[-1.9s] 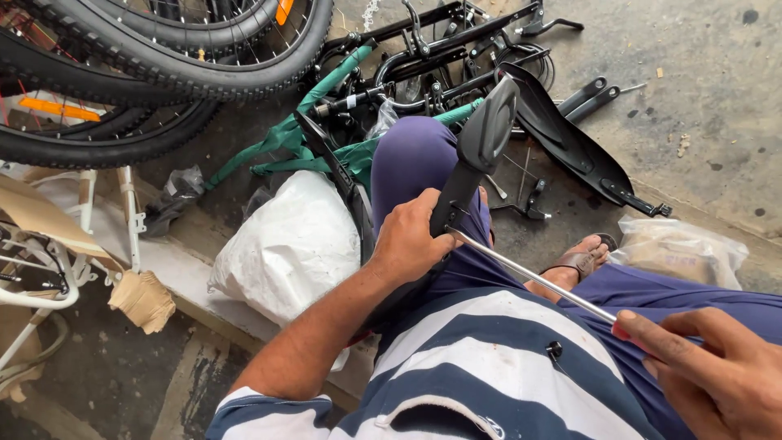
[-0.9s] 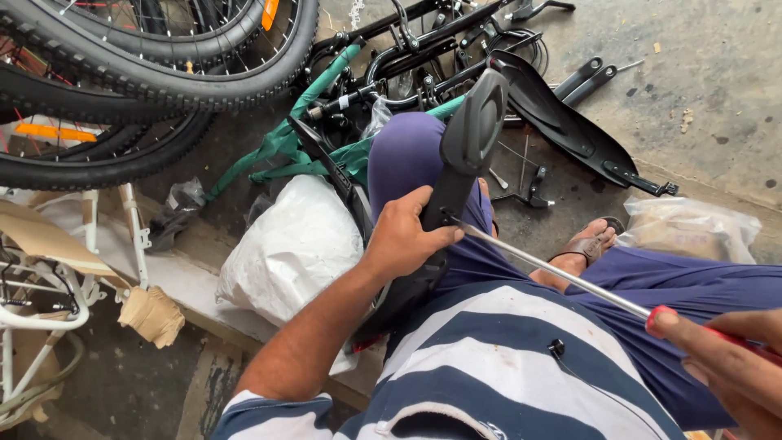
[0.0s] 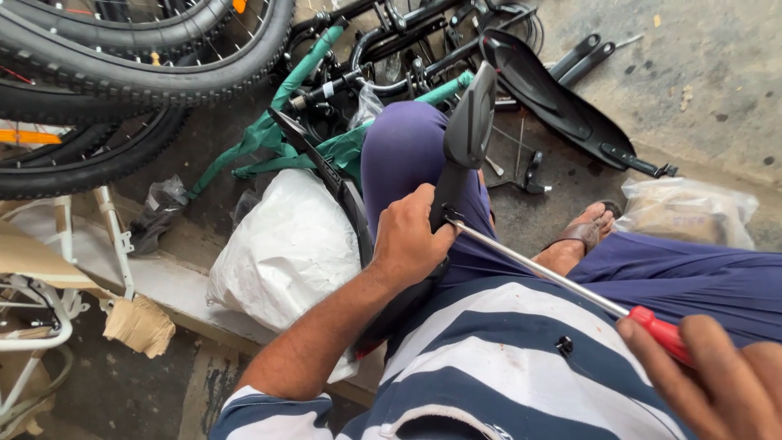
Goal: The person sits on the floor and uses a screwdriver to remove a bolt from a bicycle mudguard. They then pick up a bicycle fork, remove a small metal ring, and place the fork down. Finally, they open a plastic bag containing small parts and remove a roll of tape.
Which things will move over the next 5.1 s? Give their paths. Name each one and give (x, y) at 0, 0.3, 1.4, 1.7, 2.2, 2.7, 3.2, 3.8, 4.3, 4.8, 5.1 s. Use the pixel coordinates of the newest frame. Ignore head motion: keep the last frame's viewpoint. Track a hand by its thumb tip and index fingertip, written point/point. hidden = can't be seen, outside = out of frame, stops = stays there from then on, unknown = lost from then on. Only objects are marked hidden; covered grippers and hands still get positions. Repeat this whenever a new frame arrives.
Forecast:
red-handled screwdriver: (593, 297) (584, 279) (571, 128) (622, 77) outside outside outside (759, 62) outside (724, 157) (688, 180)
black mudguard with red tip: (448, 196) (443, 196) (310, 203) stops
black mudguard with red tip: hidden hidden hidden hidden (705, 89) (671, 125) (676, 175) (669, 151) (530, 120) (485, 184) (471, 204)
black mudguard with red tip: (557, 103) (557, 103) (563, 97) (591, 62) outside outside (728, 163) (710, 129) outside (571, 122) (543, 154)
left hand: (454, 222)/(429, 217) (453, 220)/(434, 209) (303, 176)/(288, 169) (395, 126)/(383, 108) (686, 122)/(681, 91) (663, 158)/(657, 135) (719, 88)/(750, 76) (710, 90)/(710, 94) (420, 8)/(449, 7) (327, 94)/(354, 87) (384, 172)/(409, 162)
right hand: (691, 363)/(636, 329) (672, 351)/(645, 293) (595, 145)/(595, 137) (607, 119)/(617, 108) outside outside (750, 113)/outside (718, 113)/(766, 70) outside (701, 123)/(705, 126) (667, 156)/(671, 162)

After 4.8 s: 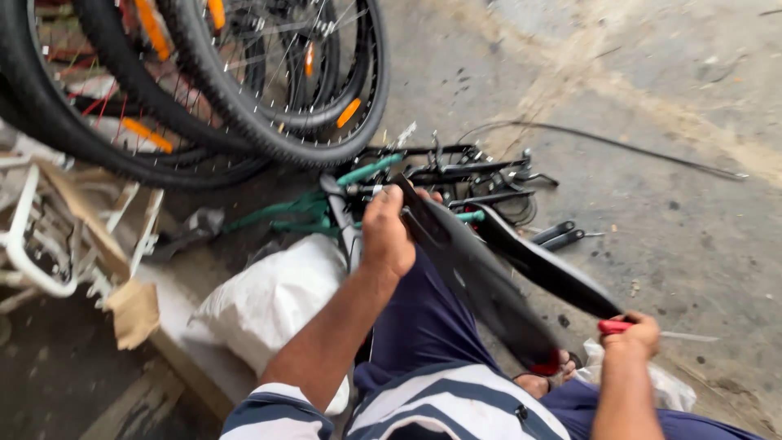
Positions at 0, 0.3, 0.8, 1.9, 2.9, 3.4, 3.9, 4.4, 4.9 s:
red-handled screwdriver: (654, 332) (630, 348) (574, 326) (583, 383) (572, 384) (592, 387) (588, 393) (581, 396) (651, 248)
black mudguard with red tip: (477, 275) (461, 292) (462, 294) (459, 294) (459, 293) (462, 297) (463, 298) (459, 298) (403, 233)
black mudguard with red tip: (544, 269) (521, 290) (501, 249) stops
left hand: (392, 185)/(411, 187) (407, 249)/(425, 250) (447, 299)/(438, 270) (449, 298)/(438, 276) (461, 301)/(444, 275) (457, 310)/(439, 277) (458, 310)/(439, 279) (455, 312)/(441, 281) (288, 228)/(297, 219)
right hand: (636, 301)/(640, 305) (614, 323)/(618, 330) (608, 374)/(606, 339) outside/(624, 417) (616, 423)/(617, 407) outside/(632, 401) outside/(625, 406) outside/(635, 409) (616, 317)/(649, 321)

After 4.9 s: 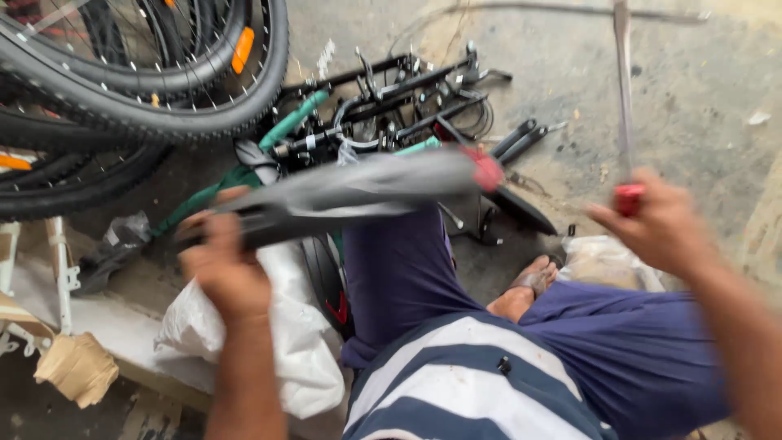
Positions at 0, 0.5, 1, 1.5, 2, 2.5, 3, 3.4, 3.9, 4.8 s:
red-handled screwdriver: (627, 128) (524, 167) (642, 140) (562, 252) (544, 305) (560, 289) (577, 296) (576, 299) (582, 308) (590, 266)
black mudguard with red tip: (348, 193) (267, 232) stops
black mudguard with red tip: (507, 198) (494, 185) (780, 107) (538, 196) (442, 250) (434, 250) (431, 245) (436, 247) (441, 252) (442, 253)
left hand: (205, 226)/(214, 210) (206, 242)/(207, 245) (500, 191)/(508, 189) (463, 179)/(463, 174) (431, 249)/(421, 235) (432, 246)/(427, 238) (434, 247)/(429, 236) (437, 250)/(423, 231) (437, 255)/(418, 228) (423, 249)/(404, 228)
right hand: (597, 214)/(631, 209) (507, 198)/(523, 184) (635, 129)/(628, 119) (559, 251)/(555, 246) (627, 349)/(609, 307) (644, 346)/(620, 292) (654, 348)/(628, 298) (649, 360)/(626, 309) (657, 364)/(621, 324) (637, 300)/(619, 256)

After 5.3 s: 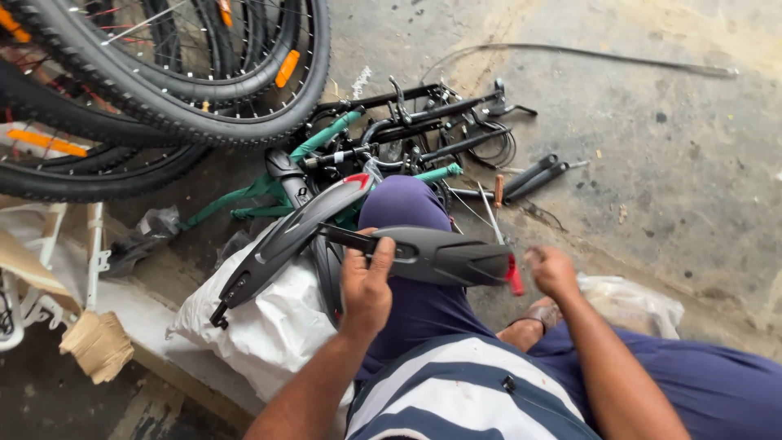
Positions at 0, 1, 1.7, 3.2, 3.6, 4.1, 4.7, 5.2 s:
black mudguard with red tip: (434, 257) (578, 217) (560, 220) (586, 215) stops
black bicycle fork: (397, 132) (399, 132) (447, 103) (600, 206) (590, 125) (410, 124) (399, 129) (399, 125)
left hand: (386, 245)/(387, 235) (342, 147)/(342, 140) (357, 122)/(358, 123) (511, 242)/(504, 229) (555, 169)/(580, 193) (472, 103)/(478, 103) (458, 120)/(457, 112) (459, 122)/(457, 113)
right hand: (517, 244)/(526, 238) (532, 236)/(572, 259) (507, 254)/(573, 253) (607, 204)/(587, 211) (575, 175)/(583, 167) (573, 229)/(558, 220) (571, 238)/(551, 229) (551, 246)/(553, 226)

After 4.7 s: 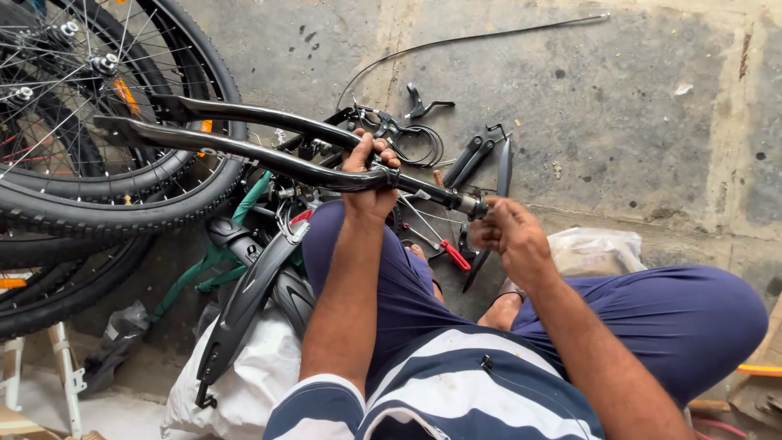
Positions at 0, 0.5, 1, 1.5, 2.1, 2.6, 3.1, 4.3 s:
black bicycle fork: (318, 161) (317, 157) (311, 155) (315, 155) (312, 150) (313, 148) stops
right hand: (500, 209)/(483, 206) (485, 222)/(483, 203) (487, 200)/(468, 213) (480, 232)/(488, 189) (487, 206)/(469, 204) (482, 204)/(462, 210) (476, 208)/(458, 211) (474, 210)/(455, 207)

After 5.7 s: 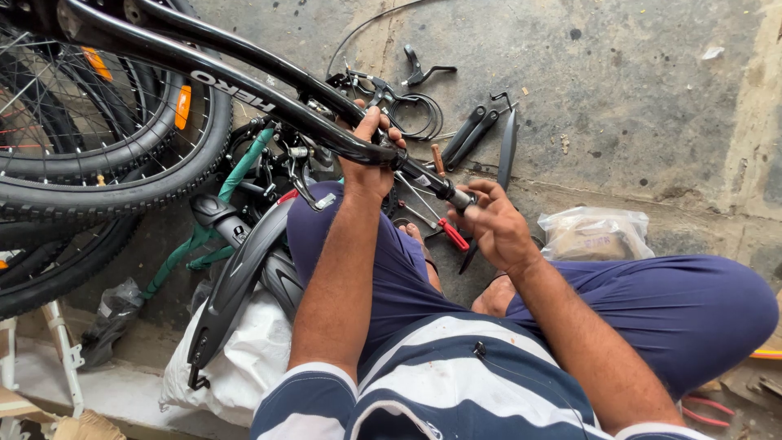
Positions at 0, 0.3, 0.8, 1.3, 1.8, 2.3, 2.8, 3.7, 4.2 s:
black bicycle fork: (299, 110) (300, 111) (303, 105) (296, 105) (300, 110) (299, 107) (296, 101) (493, 74) (624, 129)
left hand: (375, 109)/(363, 102) (374, 109)/(362, 102) (379, 109)/(368, 103) (374, 110)/(364, 104) (372, 112)/(364, 109) (365, 112)/(356, 110) (364, 104)/(351, 111) (491, 146)/(485, 120) (499, 171)/(497, 148)
right hand: (474, 207)/(472, 182) (481, 199)/(465, 191) (454, 205)/(456, 178) (440, 202)/(447, 179) (449, 212)/(454, 192) (453, 212)/(454, 195) (433, 227)/(446, 213) (487, 178)/(497, 168) (573, 159)/(577, 168)

